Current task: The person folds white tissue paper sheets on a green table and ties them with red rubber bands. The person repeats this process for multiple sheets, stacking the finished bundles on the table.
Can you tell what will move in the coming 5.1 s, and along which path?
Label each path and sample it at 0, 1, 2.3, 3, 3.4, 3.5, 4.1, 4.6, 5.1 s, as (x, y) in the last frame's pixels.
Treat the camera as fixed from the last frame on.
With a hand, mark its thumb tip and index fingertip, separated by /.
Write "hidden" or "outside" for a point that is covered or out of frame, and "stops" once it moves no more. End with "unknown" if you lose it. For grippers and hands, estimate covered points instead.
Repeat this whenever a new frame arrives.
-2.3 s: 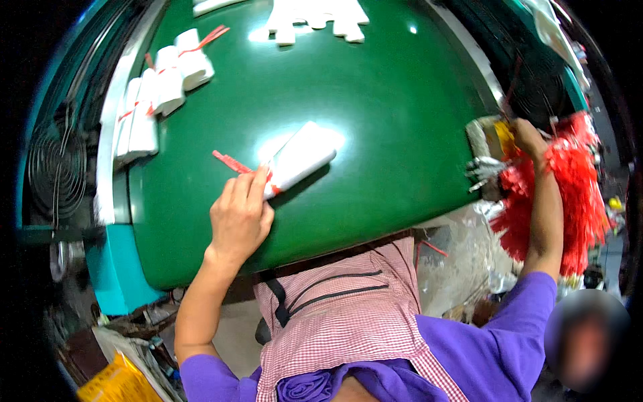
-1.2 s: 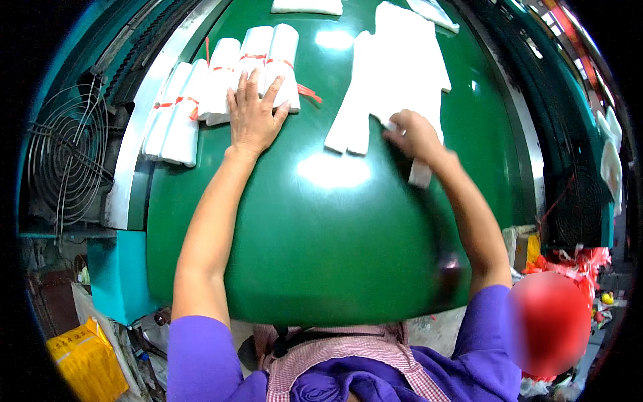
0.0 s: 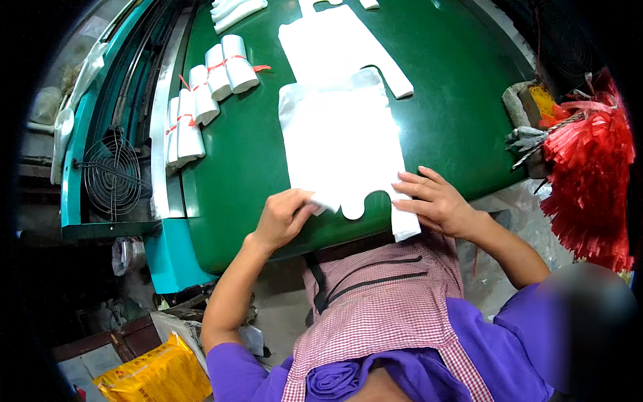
stack of white plastic bags: (342, 146) (336, 142) (350, 196) (362, 210) (321, 212) (324, 224) (324, 168) (351, 172) (348, 169)
red plastic ribbon: hidden hidden hidden hidden (471, 113) (406, 143) (340, 141) (336, 112) (322, 151)
left hand: (312, 208)/(315, 199) (333, 190)/(334, 172) (331, 235)/(340, 216) (347, 214)/(343, 194) (308, 223)/(314, 207) (300, 229)/(312, 211) (322, 175)/(323, 149) (304, 167)/(305, 167) (300, 167)/(301, 168)
right hand: (415, 220)/(399, 204) (357, 195)/(348, 157) (374, 235)/(364, 202) (520, 110)/(504, 103) (381, 169)/(373, 170) (342, 237)/(335, 236) (337, 160)/(327, 164) (315, 191)/(324, 196) (324, 185)/(327, 178)

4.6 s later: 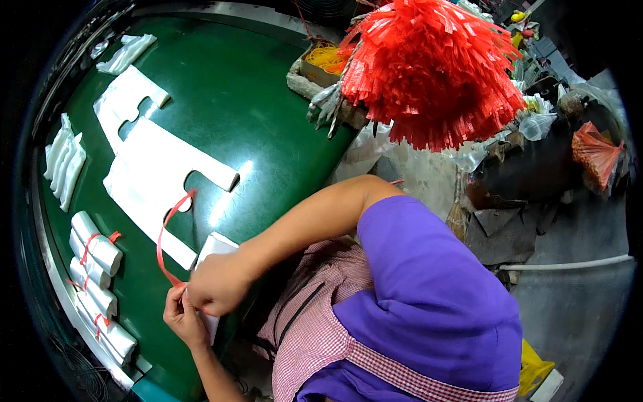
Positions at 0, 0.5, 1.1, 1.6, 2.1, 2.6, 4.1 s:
white bag bundle tied with red ribbon: (97, 242) (97, 242) (97, 242) (95, 261) (94, 255) (95, 263) (94, 273)
white bag bundle tied with red ribbon: (88, 258) (88, 258) (88, 258) (85, 272) (87, 260) (87, 277) (87, 277)
stack of white plastic bags: (211, 276) (204, 279) (99, 244) (90, 249) (89, 248) (89, 252) (95, 250)
stack of white plastic bags: (156, 176) (156, 176) (156, 176) (156, 176) (156, 176) (156, 176) (198, 237)
red plastic ribbon: (164, 246) (178, 284) (106, 245) (90, 246) (88, 243) (87, 248) (96, 242)
left hand: (187, 289)/(188, 288) (184, 293)/(184, 293) (143, 329)/(125, 355) (105, 284)/(97, 275) (108, 262)/(89, 254) (112, 291)/(92, 283) (256, 339)/(241, 309)
right hand: (206, 304)/(215, 301) (207, 295)/(206, 287) (118, 234)/(108, 201) (105, 240)/(99, 211) (101, 237)/(99, 211) (104, 245)/(99, 217) (205, 275)/(183, 255)

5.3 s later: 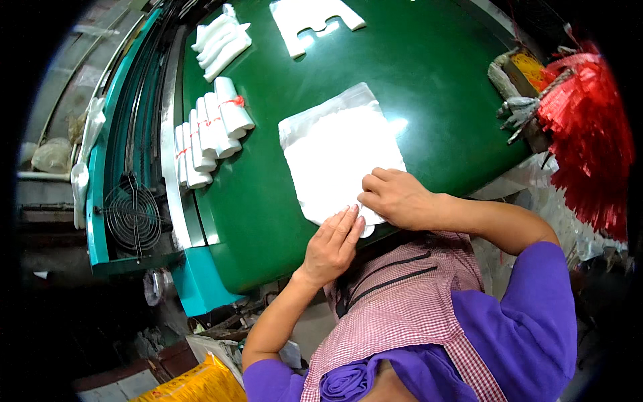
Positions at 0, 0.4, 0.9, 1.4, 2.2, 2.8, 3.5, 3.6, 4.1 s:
stack of white plastic bags: (342, 156) (332, 142) (334, 143) (337, 186) (357, 188) (315, 227) (298, 221) (301, 217) (295, 193)
red plastic ribbon: hidden hidden hidden hidden hidden (565, 48) (578, 55) (551, 41) (308, 203)
left hand: (351, 228)/(359, 212) (336, 175)/(331, 166) (334, 197)/(336, 184) (327, 203)/(336, 190) (337, 199)/(330, 176) (310, 222)/(315, 213) (290, 216)/(298, 205) (294, 217)/(301, 200) (296, 194)/(297, 181)
right hand: (371, 206)/(368, 191) (356, 200)/(343, 163) (384, 174)/(367, 167) (380, 184)/(359, 184) (383, 132)/(383, 119) (539, 47)/(533, 46) (559, 45)/(543, 34) (503, 39)/(490, 35) (386, 238)/(375, 234)

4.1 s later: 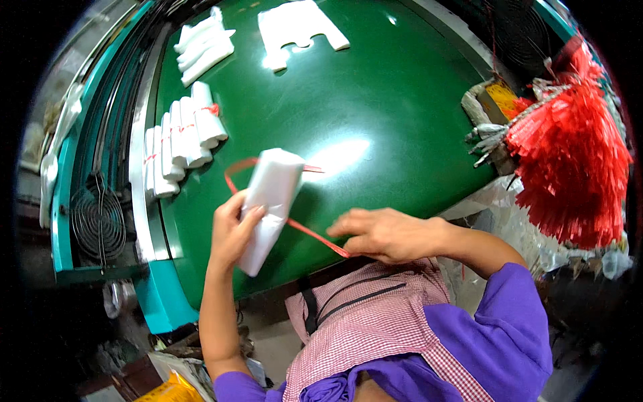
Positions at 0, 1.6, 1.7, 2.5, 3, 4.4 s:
stack of white plastic bags: (269, 209) (265, 162) (256, 136) (212, 100) (219, 96) (219, 96)
stack of white plastic bags: (296, 24) (296, 24) (296, 24) (296, 48) (310, 153) (297, 160)
red plastic ribbon: (286, 219) (288, 153) (283, 129) (219, 94) (224, 88) (224, 88)
left hand: (268, 210)/(268, 197) (222, 172)/(231, 176) (215, 170)/(222, 171) (236, 131)/(225, 112) (316, 272)/(312, 226) (306, 186)/(301, 183)
right hand: (359, 256)/(348, 252) (298, 161)/(271, 133) (284, 144)/(265, 116) (303, 82)/(312, 76) (297, 148)/(291, 118) (319, 177)/(309, 156)

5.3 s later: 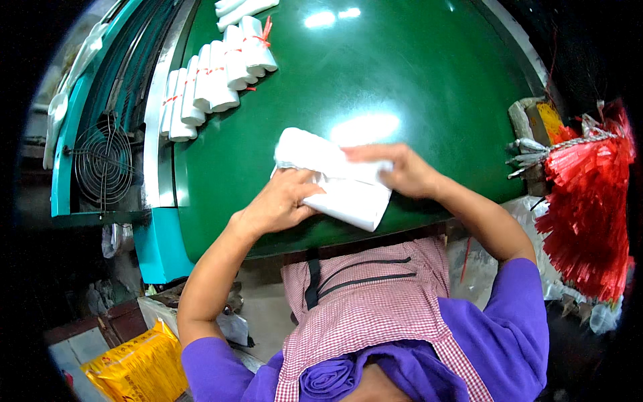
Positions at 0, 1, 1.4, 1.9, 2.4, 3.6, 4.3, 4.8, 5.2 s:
stack of white plastic bags: (334, 179) (345, 172) (354, 199) (336, 227) (315, 180) (312, 200) (256, 47) (242, 45) (243, 45)
stack of white plastic bags: hidden hidden hidden hidden hidden hidden (254, 9) (254, 9) outside
loose pile of white plastic bags: (244, 9) (244, 9) (244, 9) (244, 9) (244, 9) (244, 9) (244, 9) (244, 9) outside
red plastic ribbon: hidden hidden hidden (504, 141) (328, 197) (305, 185) (251, 39) (239, 43) (239, 43)
left hand: (315, 207)/(326, 194) (310, 165)/(303, 158) (339, 197)/(334, 181) (315, 229)/(323, 209) (304, 183)/(310, 164) (287, 146)/(281, 148) (225, 97)/(215, 77) (276, 77)/(270, 65) (274, 79)/(270, 65)
right hand: (374, 175)/(348, 158) (351, 153)/(361, 149) (586, 158)/(574, 135) (419, 150)/(401, 154) (363, 238)/(360, 226) (346, 219)/(344, 206) (253, 53)/(258, 41) (252, 17)/outside (285, 2)/outside

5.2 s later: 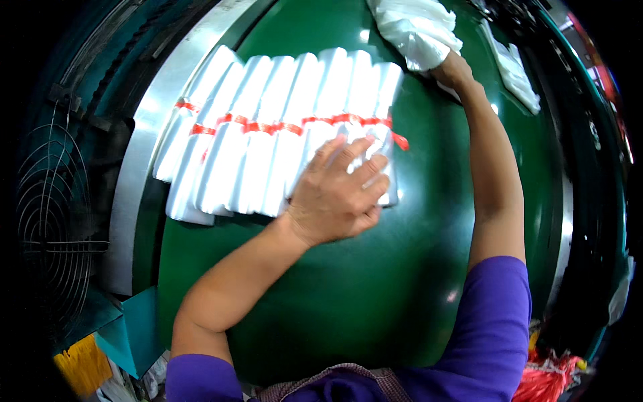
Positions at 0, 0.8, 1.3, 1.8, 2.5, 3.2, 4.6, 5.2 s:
stack of white plastic bags: (382, 125) (399, 139) stops
stack of white plastic bags: (430, 55) (435, 317) (453, 382) (373, 310) (369, 298) (375, 285) (368, 356) (335, 384)
loose pile of white plastic bags: (412, 25) (493, 163) stops
red plastic ribbon: (386, 126) (398, 114) stops
red plastic ribbon: (477, 393) (477, 393) (477, 393) (477, 393) (477, 393) (477, 393) (477, 393) (460, 343)
left hand: (375, 202)/(385, 181) (346, 335)/(365, 313) (370, 382)/(375, 367) (293, 369)/(311, 370) (341, 360)/(359, 357) (339, 327)/(350, 322) (348, 363)/(360, 344) outside/(344, 380)
right hand: (427, 64)/(426, 41) (421, 363)/(422, 345) outside (392, 378)/(387, 373) (375, 331)/(379, 306) (392, 377)/(388, 350) (415, 367)/(421, 356) (355, 374)/(355, 367)

